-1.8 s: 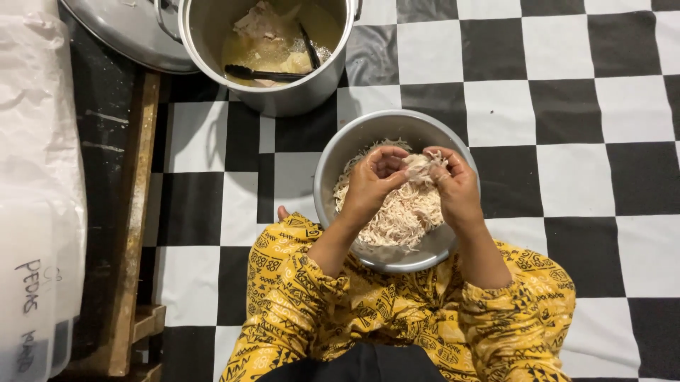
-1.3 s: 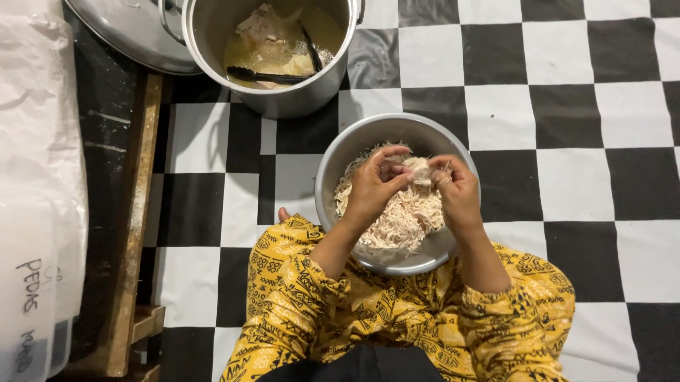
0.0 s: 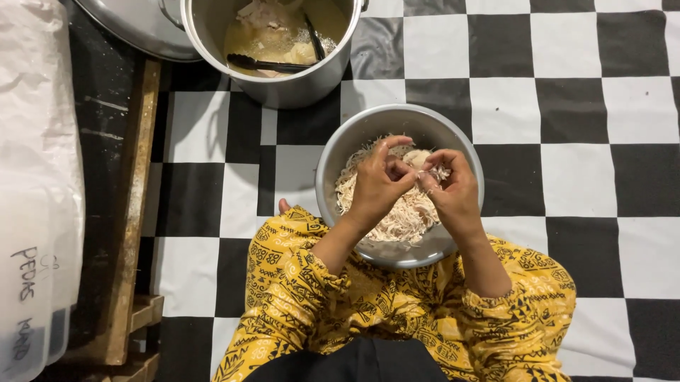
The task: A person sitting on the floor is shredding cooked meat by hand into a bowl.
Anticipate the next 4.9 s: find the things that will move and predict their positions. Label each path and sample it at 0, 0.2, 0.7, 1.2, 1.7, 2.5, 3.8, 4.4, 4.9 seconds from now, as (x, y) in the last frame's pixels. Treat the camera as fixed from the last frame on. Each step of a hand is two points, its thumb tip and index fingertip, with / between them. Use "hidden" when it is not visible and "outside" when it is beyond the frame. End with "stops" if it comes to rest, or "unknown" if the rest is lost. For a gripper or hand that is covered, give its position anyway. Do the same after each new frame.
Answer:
piece of cooked chicken: (427, 171) (428, 167) (423, 168) (435, 166) (419, 166) (429, 167) (421, 175) (459, 167) (417, 188)
left hand: (415, 175)/(411, 137) (413, 168)/(402, 134) (412, 171)/(411, 170) (396, 164)/(393, 159) (415, 174)/(411, 169) (420, 174)/(419, 165) (419, 179)/(417, 174) (423, 189)/(413, 188) (410, 170)/(411, 163)
right hand: (416, 174)/(429, 160) (431, 171)/(431, 156) (430, 175)/(423, 159) (430, 165)/(431, 152) (430, 174)/(437, 145) (444, 162)/(442, 151) (418, 183)/(422, 168) (455, 162)/(450, 150) (432, 201)/(430, 197)

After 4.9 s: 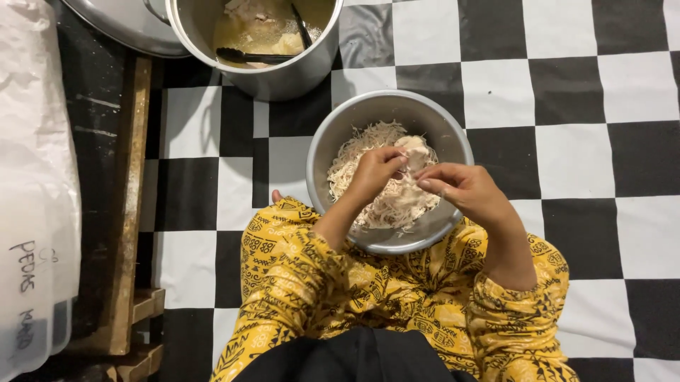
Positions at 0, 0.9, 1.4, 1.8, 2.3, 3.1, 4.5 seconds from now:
piece of cooked chicken: (410, 176) (420, 152) (417, 157) (419, 153) (419, 156) stops
left hand: (403, 159)/(405, 152) (414, 164)/(413, 161) (413, 161)/(412, 156) (415, 163)/(414, 158) (415, 165)/(414, 160) (410, 162)/(404, 132) (412, 164)/(411, 151)
right hand: (424, 188)/(423, 185) (422, 163)/(434, 147) (426, 157)/(436, 145) (418, 162)/(428, 152) (417, 164)/(429, 152) (423, 161)/(426, 153) (415, 164)/(421, 156)

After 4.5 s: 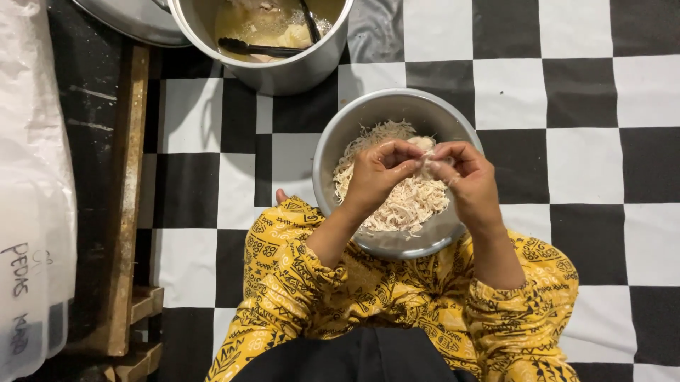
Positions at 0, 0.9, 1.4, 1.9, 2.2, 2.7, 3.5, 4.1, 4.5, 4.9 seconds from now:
piece of cooked chicken: (427, 158) (432, 156) (432, 161) (438, 157) (457, 158) (441, 159) (419, 161) (429, 160) stops
left hand: (423, 165)/(422, 151) (423, 163)/(414, 130) (423, 164)/(414, 120) (425, 163)/(422, 152) (404, 151)/(398, 146) (377, 161)/(383, 150) (418, 170)/(419, 163) (421, 167)/(418, 160) (419, 166)/(417, 156) (392, 157)/(397, 143)
right hand: (425, 165)/(432, 157) (434, 163)/(435, 153) (416, 173)/(428, 156) (433, 163)/(446, 133) (458, 157)/(478, 132) (415, 172)/(411, 159) (418, 165)/(432, 135) (421, 166)/(433, 143) (421, 167)/(428, 152) (439, 150)/(439, 135)

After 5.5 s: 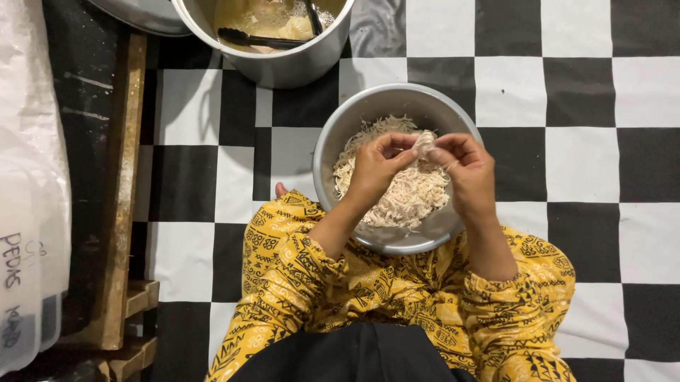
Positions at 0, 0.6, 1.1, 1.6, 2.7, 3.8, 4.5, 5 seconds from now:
piece of cooked chicken: (423, 150) (424, 152) (428, 153) (430, 153) (429, 157) (432, 160) (432, 156) (439, 155)
left hand: (421, 155)/(417, 139) (419, 154)/(406, 115) (423, 155)/(405, 111) (423, 158)/(406, 111) (421, 162)/(406, 113) (425, 164)/(410, 115) (424, 160)/(407, 111) (423, 159)/(405, 112)
right hand: (430, 153)/(439, 141) (422, 159)/(425, 154) (430, 159)/(434, 151) (424, 164)/(432, 153) (422, 165)/(431, 157) (433, 163)/(441, 150) (437, 159)/(436, 147) (453, 151)/(450, 142)

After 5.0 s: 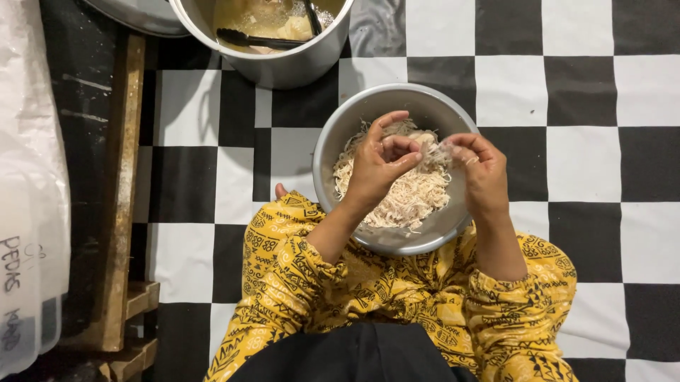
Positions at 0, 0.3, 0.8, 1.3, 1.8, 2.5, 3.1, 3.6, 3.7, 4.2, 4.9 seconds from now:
piece of cooked chicken: (439, 154) (435, 155) (431, 157) (425, 155) (424, 169) (409, 169) hidden hidden hidden (408, 171) (410, 159)
left hand: (422, 158)/(405, 110) (425, 164)/(410, 113) (421, 164)/(410, 114) (421, 161)/(406, 108) (398, 143)/(389, 128) (404, 170)/(400, 166) (361, 134)/(363, 131) (394, 169)/(394, 173) (392, 168)/(391, 170) (403, 176)/(401, 172) (379, 166)/(378, 160)
right hand: (452, 149)/(450, 140) (425, 160)/(437, 147) (421, 162)/(436, 148) (423, 162)/(434, 153) (426, 163)/(429, 158) (409, 182)/(411, 174) (400, 180)/(398, 167) (425, 182)/(419, 175) (423, 184)/(418, 175) (408, 173)/(415, 157) (414, 152)/(421, 132)

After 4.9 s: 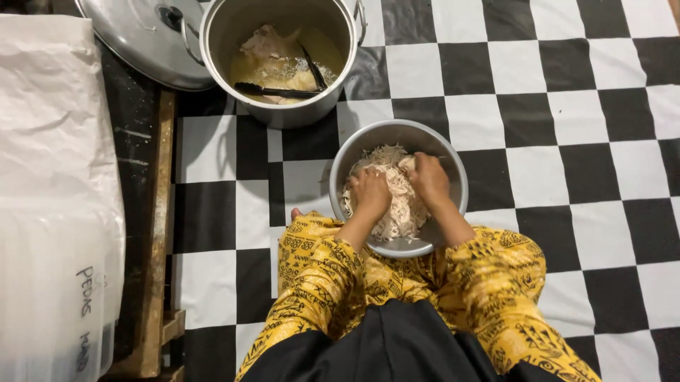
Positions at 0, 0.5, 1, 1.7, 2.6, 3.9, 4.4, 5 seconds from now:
piece of cooked chicken: (413, 178) (413, 171) (419, 190) (430, 192) (426, 195) (428, 194) (425, 194) (430, 188)
left hand: (383, 187)/(381, 183) (398, 176)/(398, 167) (419, 201)/(416, 194) (426, 195)/(421, 184) (430, 203)/(427, 187) (420, 197)/(420, 185) (424, 198)/(421, 184) (424, 197)/(419, 168)
right hand: (413, 172)/(417, 155) (408, 182)/(414, 159) (416, 191)/(418, 168) (432, 199)/(440, 182) (436, 197)/(431, 193) (436, 198)/(433, 190) (427, 203)/(424, 196) (436, 189)/(429, 186)

